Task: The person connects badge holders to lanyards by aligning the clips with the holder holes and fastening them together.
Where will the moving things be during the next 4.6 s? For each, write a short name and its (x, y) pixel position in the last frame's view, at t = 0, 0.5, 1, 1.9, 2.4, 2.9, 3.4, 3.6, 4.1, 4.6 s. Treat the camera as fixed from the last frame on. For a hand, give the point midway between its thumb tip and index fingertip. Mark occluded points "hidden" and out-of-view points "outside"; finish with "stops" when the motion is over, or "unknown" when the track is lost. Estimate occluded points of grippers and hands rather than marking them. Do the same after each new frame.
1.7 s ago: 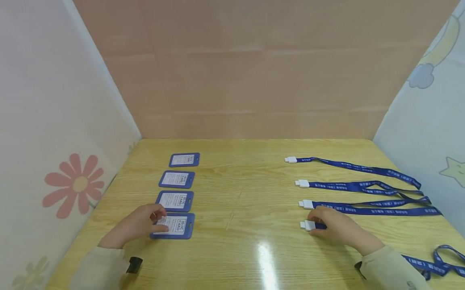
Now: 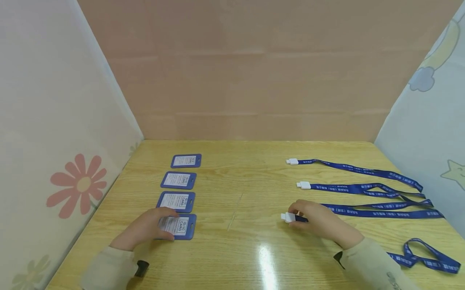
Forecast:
blue lanyard with white clip: (400, 259) (396, 258) (388, 256) (366, 251) (360, 249) (355, 249) (354, 248) (351, 246) (346, 246) (336, 244)
right hand: (295, 224) (289, 223) (284, 222) (265, 223) (259, 224) (255, 225) (254, 225) (252, 225) (247, 225) (237, 227)

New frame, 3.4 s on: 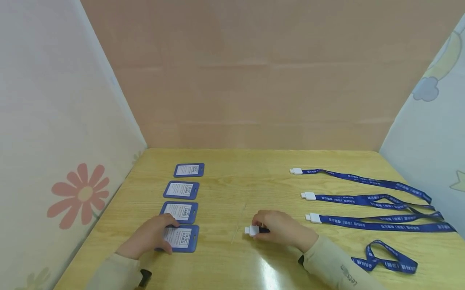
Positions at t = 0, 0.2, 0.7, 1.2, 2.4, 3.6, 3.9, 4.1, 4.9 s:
blue lanyard with white clip: (364, 263) (362, 262) (357, 262) (348, 260) (331, 255) (321, 251) (320, 249) (318, 248) (316, 242)
right hand: (258, 237) (256, 237) (252, 237) (241, 239) (225, 242) (213, 244) (211, 244) (209, 244) (207, 243)

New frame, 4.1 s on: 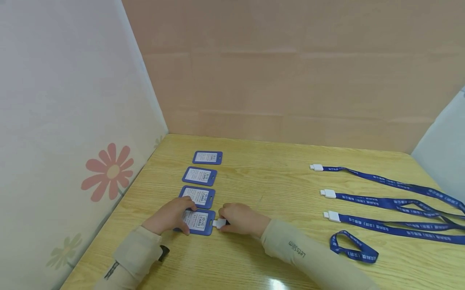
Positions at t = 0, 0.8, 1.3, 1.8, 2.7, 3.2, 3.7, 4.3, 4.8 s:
blue lanyard with white clip: (334, 247) (332, 241) (331, 239) (330, 239) (293, 246) stops
blue lanyard with white clip: (408, 232) (408, 232) (408, 232) (408, 232) (408, 232) (408, 232) (420, 230) (416, 230) (416, 229)
left hand: (195, 226) (195, 226) (194, 227) (195, 227) (193, 228) (195, 215) (198, 200) stops
right hand: (224, 231) (222, 230) (220, 230) (218, 230) (308, 208) (343, 215) (336, 220) (339, 217) (337, 215)

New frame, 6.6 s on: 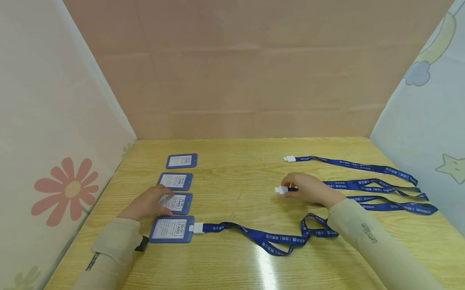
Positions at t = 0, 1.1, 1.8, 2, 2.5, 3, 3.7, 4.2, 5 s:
blue lanyard with white clip: (368, 207) (360, 206) (354, 205) (353, 205) (348, 205) (344, 205) (338, 206) (332, 206) (325, 206)
right hand: (288, 194) (277, 193) (270, 193) (268, 193) (262, 194) (259, 194) (254, 196) (248, 197) (242, 200)

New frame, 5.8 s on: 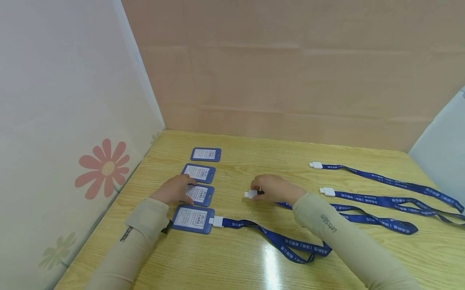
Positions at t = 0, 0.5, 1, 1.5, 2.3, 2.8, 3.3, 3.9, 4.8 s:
blue lanyard with white clip: (349, 217) (345, 217) (342, 217) (337, 216) (327, 215) (322, 214) (318, 214) (314, 213) (311, 212)
right hand: (256, 200) (253, 201) (250, 201) (245, 202) (236, 203) (231, 203) (227, 203) (222, 202) (219, 202)

